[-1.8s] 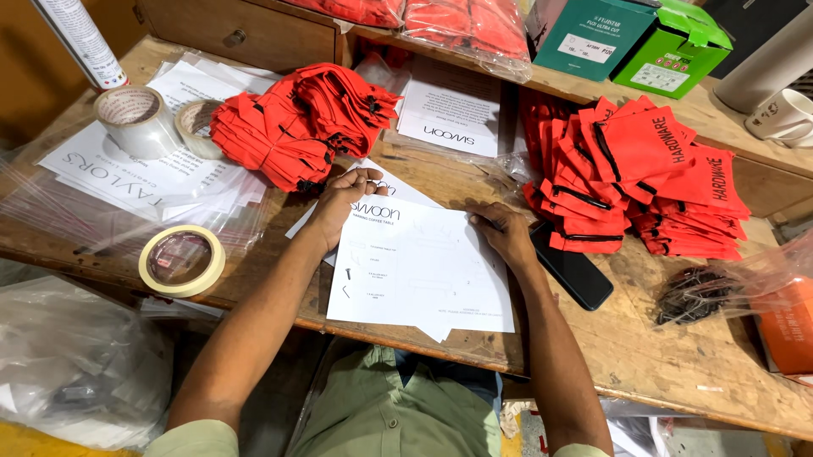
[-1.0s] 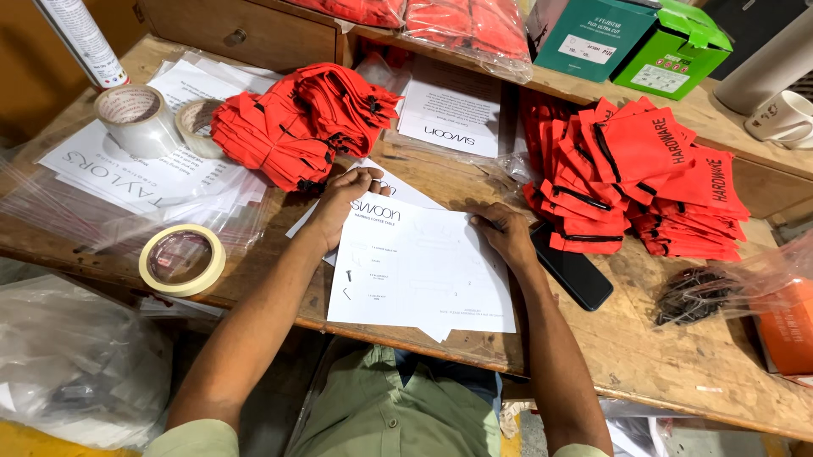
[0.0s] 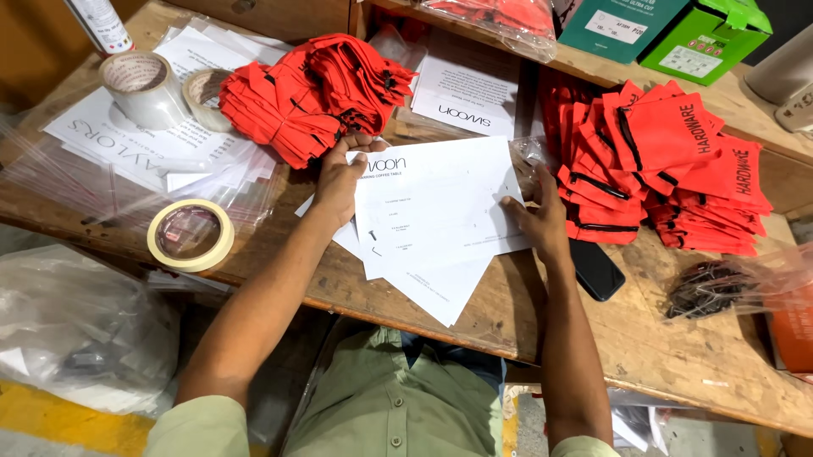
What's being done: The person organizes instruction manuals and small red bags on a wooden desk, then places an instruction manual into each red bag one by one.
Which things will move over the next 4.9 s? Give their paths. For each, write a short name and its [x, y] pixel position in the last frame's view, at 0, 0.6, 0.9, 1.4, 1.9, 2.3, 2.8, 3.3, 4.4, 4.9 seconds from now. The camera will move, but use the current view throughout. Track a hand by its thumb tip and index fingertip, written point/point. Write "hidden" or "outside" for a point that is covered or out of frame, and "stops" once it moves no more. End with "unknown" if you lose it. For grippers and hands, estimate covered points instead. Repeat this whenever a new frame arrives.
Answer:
white Swoon instruction sheet: [440, 206] [441, 208] [428, 216] [405, 209] [404, 206] [406, 205] [407, 203] [407, 208] [402, 232] [402, 233]
left hand: [365, 154]/[370, 141] [370, 161]/[373, 149] [372, 164]/[376, 152] [367, 161]/[380, 149] [372, 155]/[382, 149] [381, 164]/[385, 149] [374, 164]/[380, 148] [381, 174]/[387, 152] [376, 183]/[390, 150] [377, 184]/[390, 149]
right hand: [505, 200]/[540, 165] [477, 222]/[484, 203] [478, 237]/[475, 199] [426, 268]/[401, 228] [410, 263]/[389, 232] [396, 274]/[387, 236] [396, 276]/[409, 214] [396, 276]/[399, 228] [412, 229]/[429, 196] [422, 206]/[434, 180]

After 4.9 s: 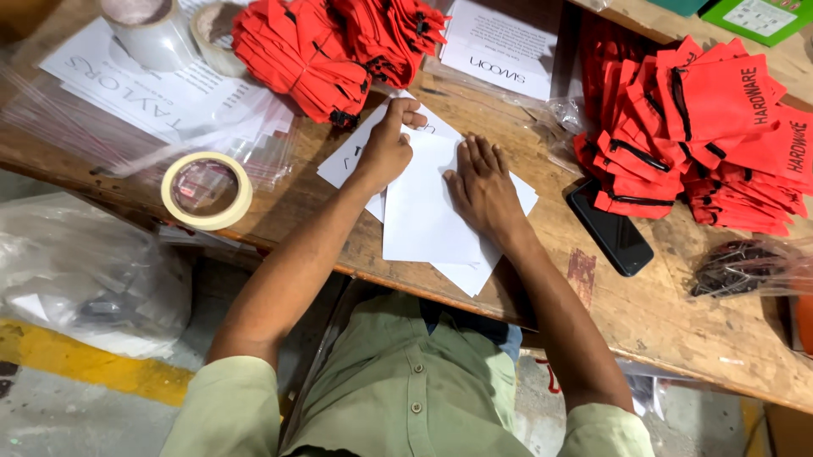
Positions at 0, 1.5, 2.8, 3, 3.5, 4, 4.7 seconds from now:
white Swoon instruction sheet: [426, 201] [427, 200] [461, 166] [461, 171] [443, 179] [429, 180] [439, 182]
left hand: [400, 145]/[418, 105] [392, 146]/[410, 108] [450, 239]/[448, 232] [451, 240]/[432, 233] [430, 207]/[427, 146] [391, 172]/[420, 143] [417, 187]/[427, 166]
right hand: [450, 174]/[465, 144] [446, 292]/[455, 260] [495, 184]/[495, 192] [494, 187]/[495, 196] [476, 219]/[460, 185] [471, 220]/[437, 200] [468, 225]/[438, 205]

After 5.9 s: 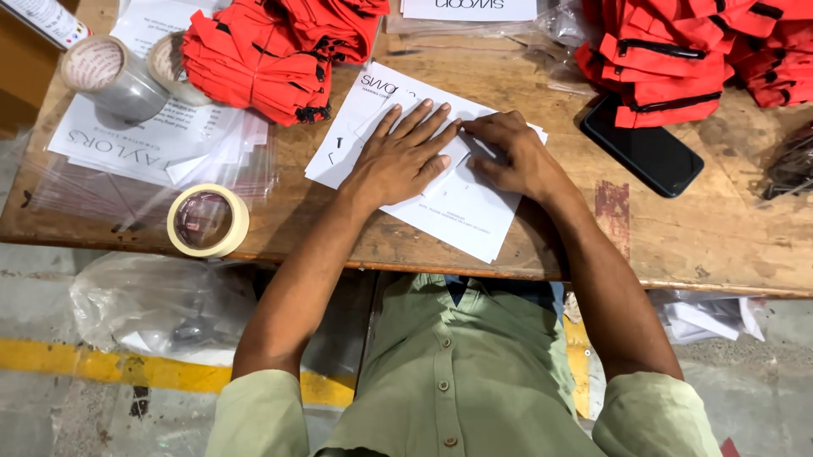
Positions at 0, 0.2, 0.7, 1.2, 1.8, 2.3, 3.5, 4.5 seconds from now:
white Swoon instruction sheet: [442, 155] [443, 154] [447, 152] [444, 153] [428, 141] [421, 150] [427, 141] [361, 19]
left hand: [445, 160]/[455, 124] [446, 157]/[455, 122] [447, 157]/[465, 133] [448, 159]/[464, 134] [409, 129]/[418, 86] [410, 127]/[414, 82] [400, 113]/[396, 113] [380, 100]/[371, 49]
right hand: [483, 164]/[468, 129] [472, 161]/[468, 121] [486, 141]/[485, 126] [478, 158]/[465, 143] [456, 153]/[460, 146] [425, 139]/[427, 134] [455, 133]/[464, 119] [524, 91]/[518, 86]

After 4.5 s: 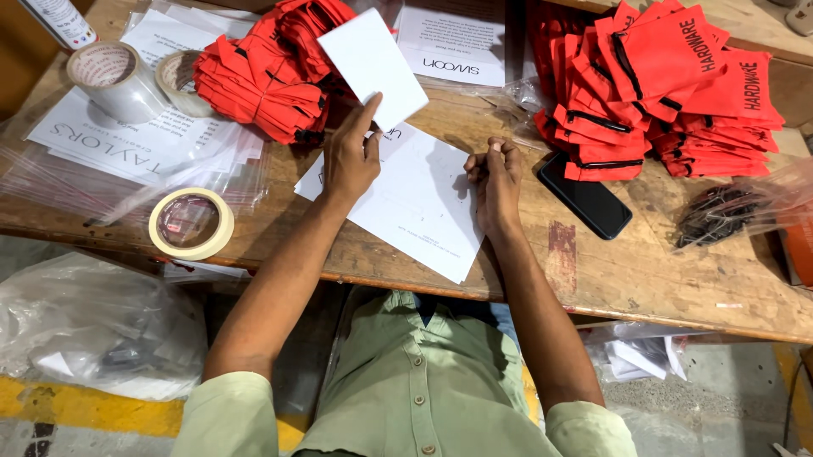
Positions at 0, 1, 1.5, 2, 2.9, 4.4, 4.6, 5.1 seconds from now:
white Swoon instruction sheet: [372, 70] [427, 158] [422, 136] [351, 73] [520, 133] [500, 139] [544, 157] [503, 215]
red HARDWARE zip bag: hidden hidden outside [419, 174] [424, 161] [424, 174] [420, 177] [415, 177]
left hand: [378, 136]/[378, 93] [412, 159]/[396, 169] [402, 155]/[398, 151] [356, 114]/[348, 95] [471, 184]/[477, 159] [455, 201]/[447, 191] [448, 197]/[442, 194] [444, 194]/[439, 193]
right hand: [495, 145]/[490, 140] [402, 33]/[397, 11] outside [468, 180]/[472, 162] [534, 156]/[525, 157] [497, 163]/[495, 164] [545, 182]/[554, 169] [514, 248]/[511, 228]

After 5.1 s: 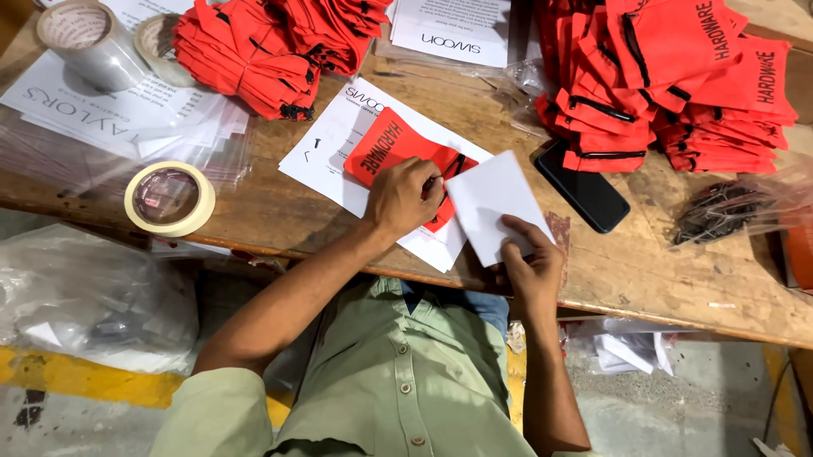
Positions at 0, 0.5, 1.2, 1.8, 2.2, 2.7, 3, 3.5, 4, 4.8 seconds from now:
white Swoon instruction sheet: [498, 207] [474, 213] [462, 216] [467, 216] [466, 225] [464, 222] [469, 216] hidden hidden hidden
red HARDWARE zip bag: [406, 163] [403, 157] [409, 149] [416, 155] [426, 165] [428, 164] [427, 164] [440, 182] [447, 176] [700, 30]
left hand: [437, 182]/[432, 181] [444, 179]/[439, 180] [453, 168]/[450, 167] [435, 199]/[438, 191] [465, 185]/[473, 178] [459, 201]/[468, 179] [455, 190]/[460, 172] [473, 206]/[482, 192] [447, 221]/[467, 181] [447, 228]/[457, 170]
right hand: [507, 242]/[506, 220] [485, 243]/[480, 222] [484, 233]/[487, 205] [484, 226]/[485, 208] [476, 227]/[471, 213] [476, 219]/[473, 203] [481, 244]/[522, 196] [468, 225]/[488, 196] [489, 202]/[498, 199] [693, 52]/[687, 37]

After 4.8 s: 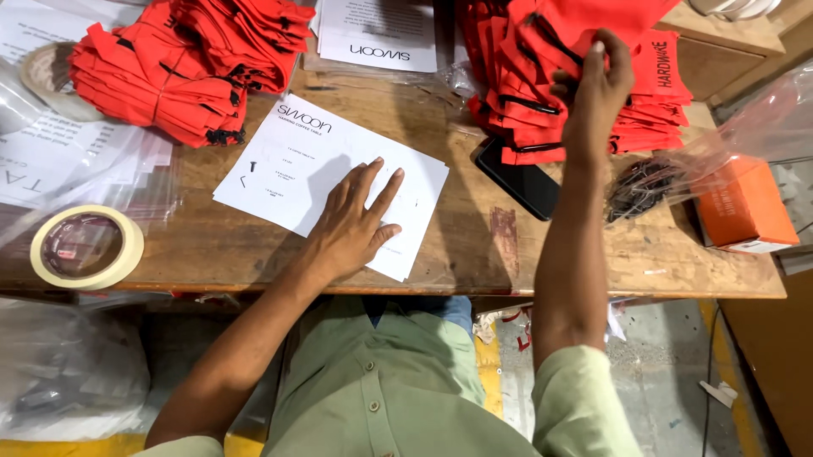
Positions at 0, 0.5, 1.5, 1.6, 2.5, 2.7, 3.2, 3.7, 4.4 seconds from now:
red HARDWARE zip bag: [603, 23] [575, 46] stops
left hand: [399, 232]/[402, 174] [406, 270]/[398, 184] [405, 276]/[397, 185] [405, 275]/[397, 184] [406, 273]/[395, 181] [407, 274]/[394, 179] [405, 270]/[391, 178] [368, 191]/[362, 165] [365, 195]/[349, 164]
right hand: [600, 43]/[594, 30] [425, 193]/[441, 158] [422, 185]/[441, 167] [420, 189]/[434, 177] [407, 183]/[433, 144] [404, 182]/[431, 157] [400, 193]/[402, 158] [394, 215]/[399, 160] [410, 105]/[414, 65]

